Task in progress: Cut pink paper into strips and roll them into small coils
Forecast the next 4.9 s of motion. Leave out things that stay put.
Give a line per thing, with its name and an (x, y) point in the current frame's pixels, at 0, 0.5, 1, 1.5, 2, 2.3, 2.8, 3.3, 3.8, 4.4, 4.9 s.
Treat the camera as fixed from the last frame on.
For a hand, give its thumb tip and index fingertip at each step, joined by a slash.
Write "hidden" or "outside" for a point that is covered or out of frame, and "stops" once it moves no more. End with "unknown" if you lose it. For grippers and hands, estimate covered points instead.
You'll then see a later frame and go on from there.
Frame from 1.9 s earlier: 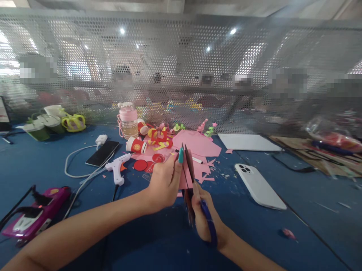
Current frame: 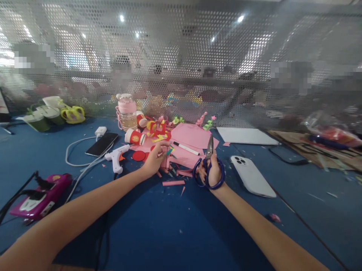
blue-handled scissors: (208, 162) (209, 160) (206, 160) (205, 160) (217, 156) (207, 158) (207, 159) (205, 161) (211, 167) stops
pink paper strip: (168, 157) (169, 153) (168, 153) (167, 154) (165, 146) (165, 149) (166, 153) (167, 150) (171, 149) (168, 147) (166, 144)
left hand: (172, 152)/(170, 146) (178, 162)/(173, 144) (177, 162)/(167, 149) (175, 160)/(167, 151) (175, 158)/(174, 151) (182, 172)/(180, 168) (171, 154)/(169, 155) (174, 155)/(165, 152) (172, 155)/(164, 156) (172, 158)/(164, 160) (170, 149)/(163, 154)
right hand: (218, 150)/(204, 167) (216, 148)/(203, 166) (213, 148)/(202, 166) (212, 147)/(201, 166) (206, 147)/(210, 160) (203, 158)/(211, 160) (208, 162)/(212, 156) (206, 164)/(200, 163) (177, 150)/(179, 157) (162, 147)/(176, 151) (167, 141)/(179, 147)

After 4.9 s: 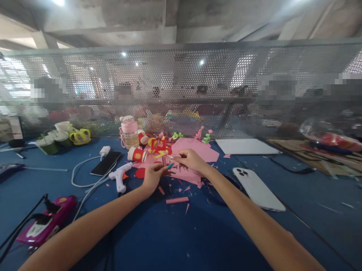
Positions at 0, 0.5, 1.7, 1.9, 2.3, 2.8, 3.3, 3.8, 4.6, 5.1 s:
pink paper strip: (177, 200) (177, 200) (177, 200) (177, 200) (173, 200) (169, 199) (168, 200) (181, 180) (181, 179) (177, 174)
pink paper strip: (167, 160) (159, 159) (165, 167) (166, 164) hidden hidden hidden hidden hidden hidden
left hand: (171, 165)/(165, 170) (163, 157)/(160, 161) (171, 168)/(170, 164) (171, 169)/(168, 158) (158, 157)/(160, 153) (161, 152)/(161, 153) (164, 179)/(152, 178) (167, 176)/(162, 179) (184, 178)/(177, 187) (175, 164)/(168, 176)
right hand: (168, 157)/(181, 163) (183, 145)/(191, 153) unknown

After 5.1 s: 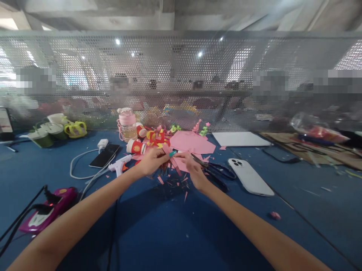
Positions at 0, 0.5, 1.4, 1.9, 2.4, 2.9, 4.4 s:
pink paper strip: (176, 164) (177, 160) (181, 156) (185, 154) (173, 175) (176, 175) (179, 163)
left hand: (174, 155)/(167, 166) (169, 154)/(165, 161) (173, 173)/(167, 179) (174, 162)/(165, 167) (177, 168)/(173, 156) (177, 174)/(166, 170) (179, 168)/(174, 168)
right hand: (184, 159)/(176, 160) (175, 160)/(175, 166) (188, 148)/(187, 151) (184, 152)/(182, 157) (168, 173)/(176, 174) (175, 161)/(176, 175) (183, 165)/(181, 167)

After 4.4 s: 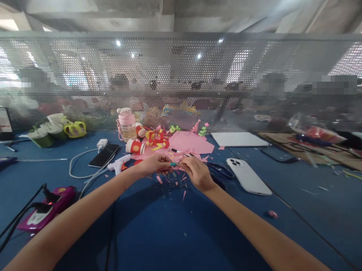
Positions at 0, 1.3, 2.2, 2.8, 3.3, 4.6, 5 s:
pink paper strip: (177, 163) (176, 158) (176, 164) (179, 155) (176, 160) (167, 167) (164, 170)
left hand: (177, 167)/(172, 167) (174, 168)/(173, 165) (168, 168)/(172, 157) (163, 164)/(168, 158) (168, 164)/(168, 168) (174, 159)/(171, 164) (179, 159)/(174, 164)

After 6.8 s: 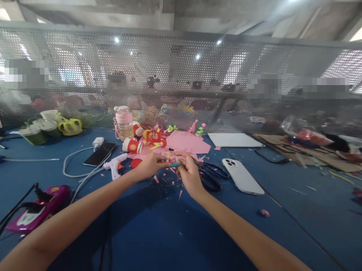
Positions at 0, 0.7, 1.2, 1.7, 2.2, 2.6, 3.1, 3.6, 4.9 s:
pink paper strip: (169, 163) (147, 181) (141, 181) (143, 181) (144, 183) (148, 185) (146, 183) (142, 181) (171, 167)
left hand: (174, 165)/(164, 170) (172, 162)/(174, 166) (176, 169)/(162, 173) (178, 169)/(164, 174) (178, 161)/(168, 171) (175, 156)/(168, 169) (179, 171)/(167, 175) (178, 170)/(170, 171) (171, 164)/(167, 177)
right hand: (174, 159)/(175, 156) (176, 159)/(174, 156) (174, 163)/(173, 154) (176, 160)/(175, 155) (177, 159)/(177, 154) (177, 159)/(175, 154) (175, 163)/(174, 155) (171, 164)/(170, 159) (170, 163)/(174, 164)

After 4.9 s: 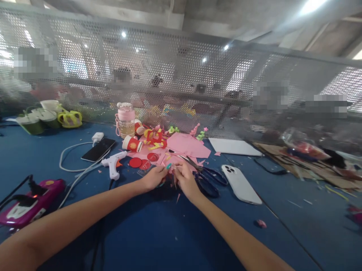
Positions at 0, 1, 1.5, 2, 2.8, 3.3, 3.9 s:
pink paper strip: (171, 169) (138, 176) (136, 176) (139, 172) (135, 175) stops
left hand: (171, 166)/(166, 178) (170, 170)/(170, 178) (169, 171)/(170, 176) (170, 172)/(169, 177) (171, 173)/(167, 180) (175, 174)/(173, 181) (176, 173)/(173, 177)
right hand: (171, 166)/(174, 167) (175, 167)/(172, 163) (174, 167)/(177, 169) (174, 170)/(176, 181) stops

